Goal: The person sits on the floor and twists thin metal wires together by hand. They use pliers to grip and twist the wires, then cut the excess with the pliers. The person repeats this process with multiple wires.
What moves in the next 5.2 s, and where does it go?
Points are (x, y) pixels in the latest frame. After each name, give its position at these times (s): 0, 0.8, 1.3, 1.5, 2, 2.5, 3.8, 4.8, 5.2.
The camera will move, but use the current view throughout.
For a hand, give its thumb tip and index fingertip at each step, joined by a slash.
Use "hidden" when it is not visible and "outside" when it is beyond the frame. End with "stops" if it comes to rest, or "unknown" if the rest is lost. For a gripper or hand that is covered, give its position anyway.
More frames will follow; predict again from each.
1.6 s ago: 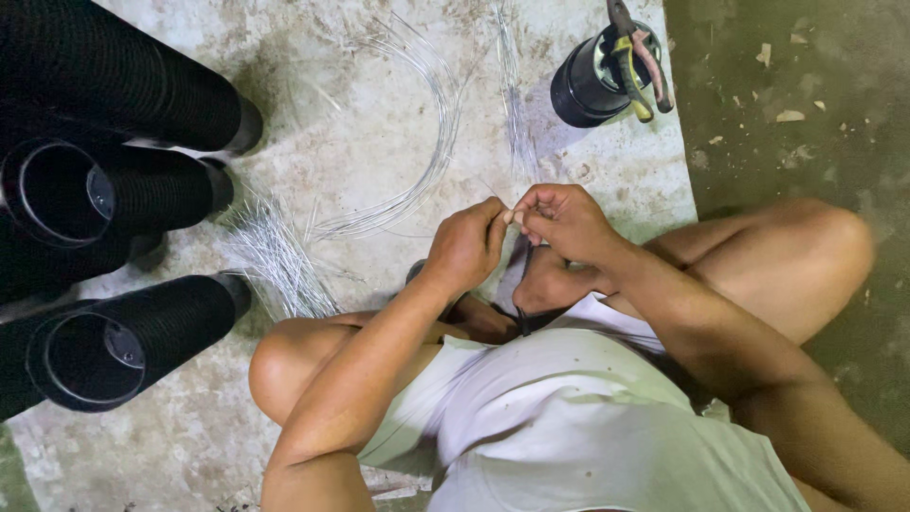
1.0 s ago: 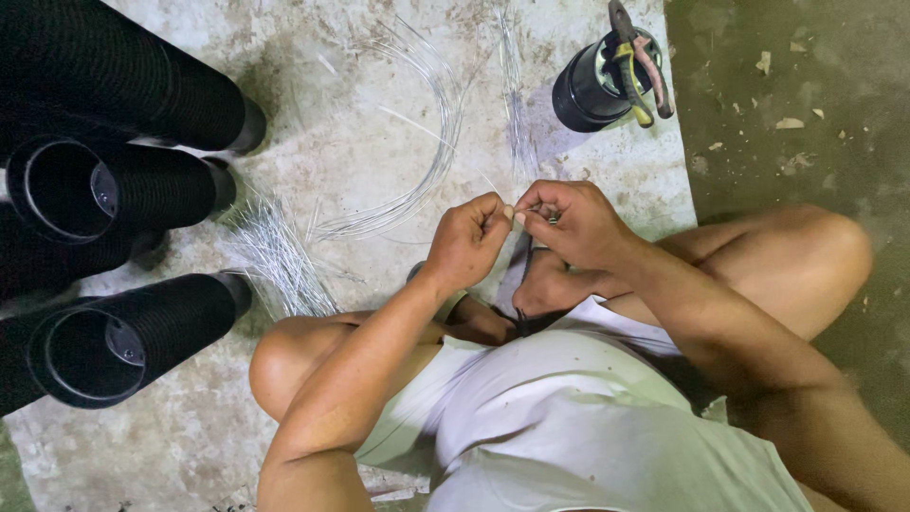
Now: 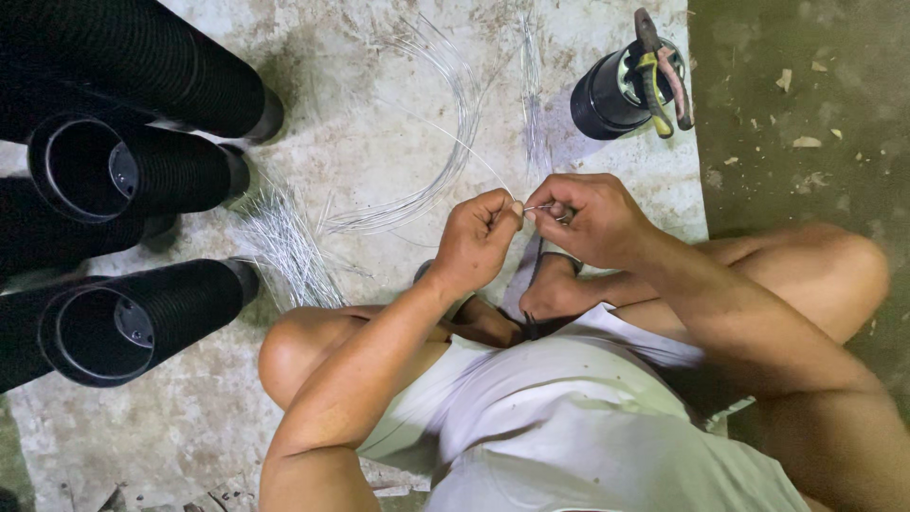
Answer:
folded thin metal wire: (520, 208) (528, 221) (527, 216) (529, 220) (532, 216) (546, 199) (484, 169) (419, 84) (396, 83)
left hand: (520, 208)/(514, 232) (527, 233)/(518, 237) (528, 221)/(526, 241) (524, 220)/(528, 243) (527, 218)/(526, 241) (534, 209)/(541, 187) (474, 176)/(486, 172) (423, 141)/(440, 126) (414, 140)/(422, 119)
right hand: (535, 219)/(534, 208) (550, 223)/(547, 232) (545, 230)/(542, 222) (539, 229)/(543, 224) (566, 243)/(547, 222) (565, 223)/(570, 213) (694, 10)/(690, 30) (547, 161)/(555, 161) (543, 185)/(543, 192)

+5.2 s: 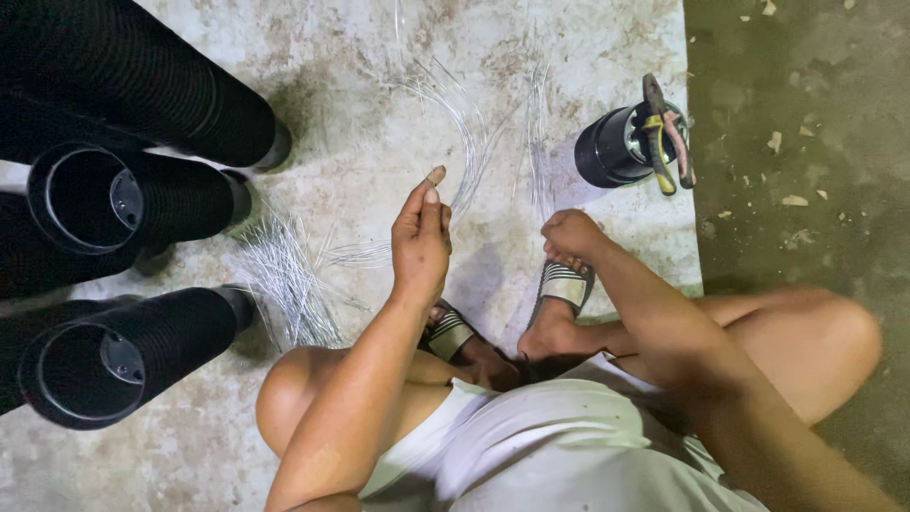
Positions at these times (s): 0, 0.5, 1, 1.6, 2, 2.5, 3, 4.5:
folded thin metal wire: (422, 135) (457, 116) (468, 123) (478, 139) (493, 147) (492, 185) (490, 185) (550, 232)
straight thin metal wire: (542, 171) (543, 206) (543, 194) (548, 185) (529, 170) (498, 188) (496, 188) (556, 227)
left hand: (435, 192)/(443, 170) (456, 200)/(463, 178) (463, 212)/(478, 199) (468, 218)/(482, 204) (479, 220)/(498, 213) (483, 221)/(508, 215) (479, 219)/(506, 214) (503, 270)/(511, 288)
right hand: (545, 230)/(544, 237) (548, 295)/(536, 290) (562, 282)/(550, 274) (573, 272)/(559, 263) (539, 260)/(527, 253) (494, 257)/(491, 256) (484, 265)/(483, 265) (660, 116)/(659, 124)

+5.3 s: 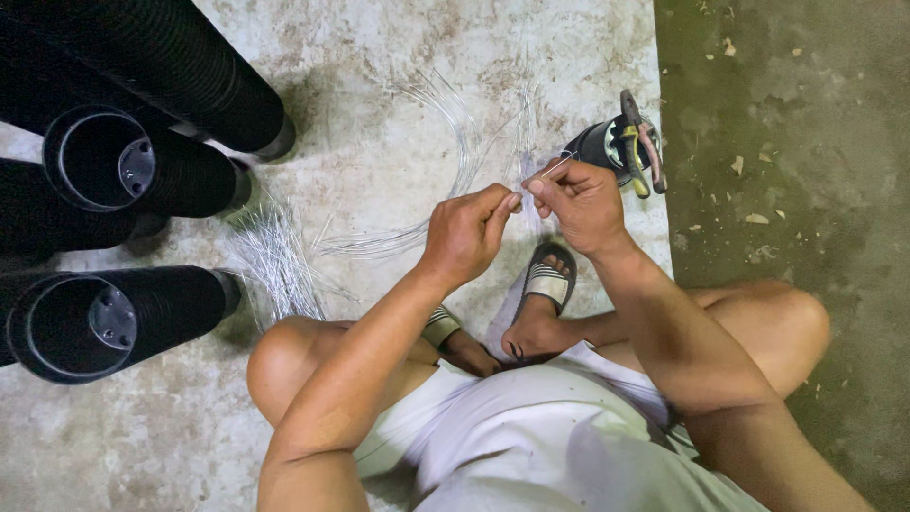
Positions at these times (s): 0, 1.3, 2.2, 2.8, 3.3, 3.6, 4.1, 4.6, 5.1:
folded thin metal wire: (522, 186) (524, 198) (521, 207) (522, 209) (519, 211) (528, 223) (533, 230) (529, 232) (529, 240)
left hand: (511, 203)/(509, 211) (517, 208)/(515, 201) (512, 215)/(513, 208) (514, 215)/(514, 212) (511, 213)/(510, 205) (521, 232)/(522, 225) (523, 236)/(526, 239) (524, 239)/(525, 237) (521, 248)/(521, 250)
right hand: (536, 185)/(533, 191) (534, 194)/(536, 203) (558, 198)/(545, 196) (535, 219)/(537, 215) (531, 234)/(533, 225) (541, 206)/(538, 200) (539, 216)/(536, 220) (533, 226)/(531, 233) (533, 227)/(531, 230)

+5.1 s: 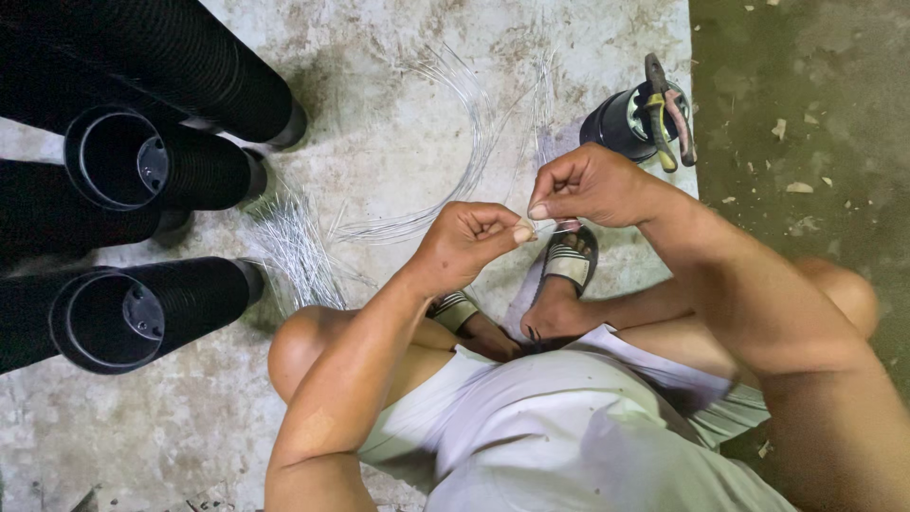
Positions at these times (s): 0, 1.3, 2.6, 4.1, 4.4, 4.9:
folded thin metal wire: (535, 228) (539, 226) (534, 230) (522, 211) (527, 219) (538, 234)
left hand: (525, 236)/(526, 239) (528, 236)/(529, 227) (523, 240)/(525, 232) (512, 222)/(511, 216) (515, 229)/(514, 225) (517, 253)/(527, 242)
right hand: (539, 213)/(538, 215) (547, 216)/(553, 217) (546, 221)/(548, 219) (548, 247)/(548, 212) (537, 232)/(541, 214) (545, 229)/(546, 242)

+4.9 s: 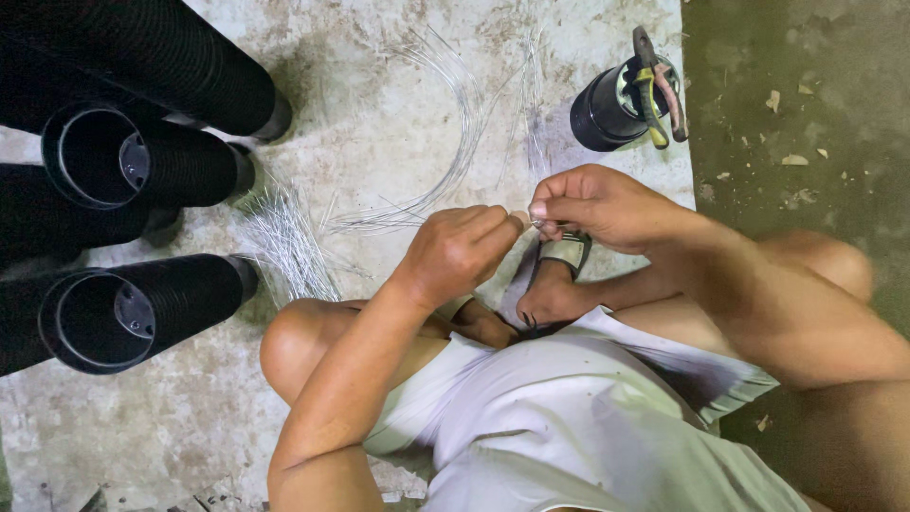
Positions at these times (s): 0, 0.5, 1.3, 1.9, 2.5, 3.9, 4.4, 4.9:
folded thin metal wire: (529, 219) (521, 213) (531, 230) (538, 241) (541, 244) (535, 202) (525, 204) (507, 173)
left hand: (507, 239)/(516, 228) (505, 223)/(504, 219) (508, 247)/(517, 235) (516, 261)/(522, 252) (532, 253)/(524, 250) (519, 213)/(524, 194) (510, 213)/(512, 200) (532, 205)/(526, 184)
right hand: (537, 213)/(538, 226) (530, 220)/(535, 200) (543, 239)/(544, 227) (547, 248)/(544, 262) (556, 249)/(552, 243) (589, 179)/(578, 193) (559, 207)/(559, 194) (544, 201)/(536, 199)

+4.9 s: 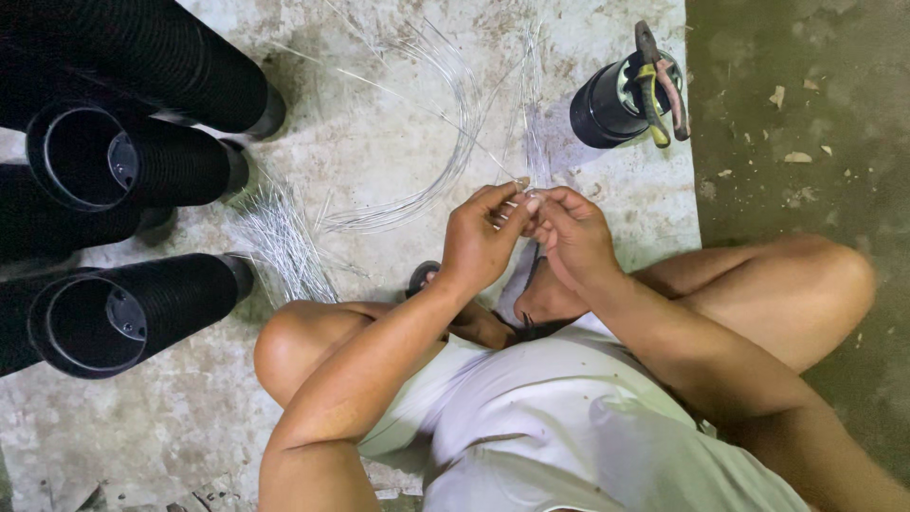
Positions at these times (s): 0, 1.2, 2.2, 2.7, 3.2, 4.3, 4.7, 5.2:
pliers with yellow and pink handles: (653, 74) (653, 74) (649, 76) (630, 75) (530, 212) (529, 220) (530, 215) (520, 215)
folded thin metal wire: (509, 174) (537, 160) (511, 136) (493, 130) (490, 135) (511, 140) (510, 132) (504, 134)
left hand: (534, 206)/(529, 185) (520, 217)/(528, 200) (490, 186)/(495, 173) (468, 179)/(473, 170) (456, 189)/(461, 184) (467, 188)/(479, 189) (470, 180)/(475, 173) (468, 185)/(456, 174)
right hand: (546, 202)/(538, 200) (547, 214)/(547, 227) (642, 133)/(678, 92) (626, 118)/(642, 117) (540, 244)/(522, 230) (537, 246)/(524, 231) (537, 243)/(524, 230) (529, 243)/(533, 237)

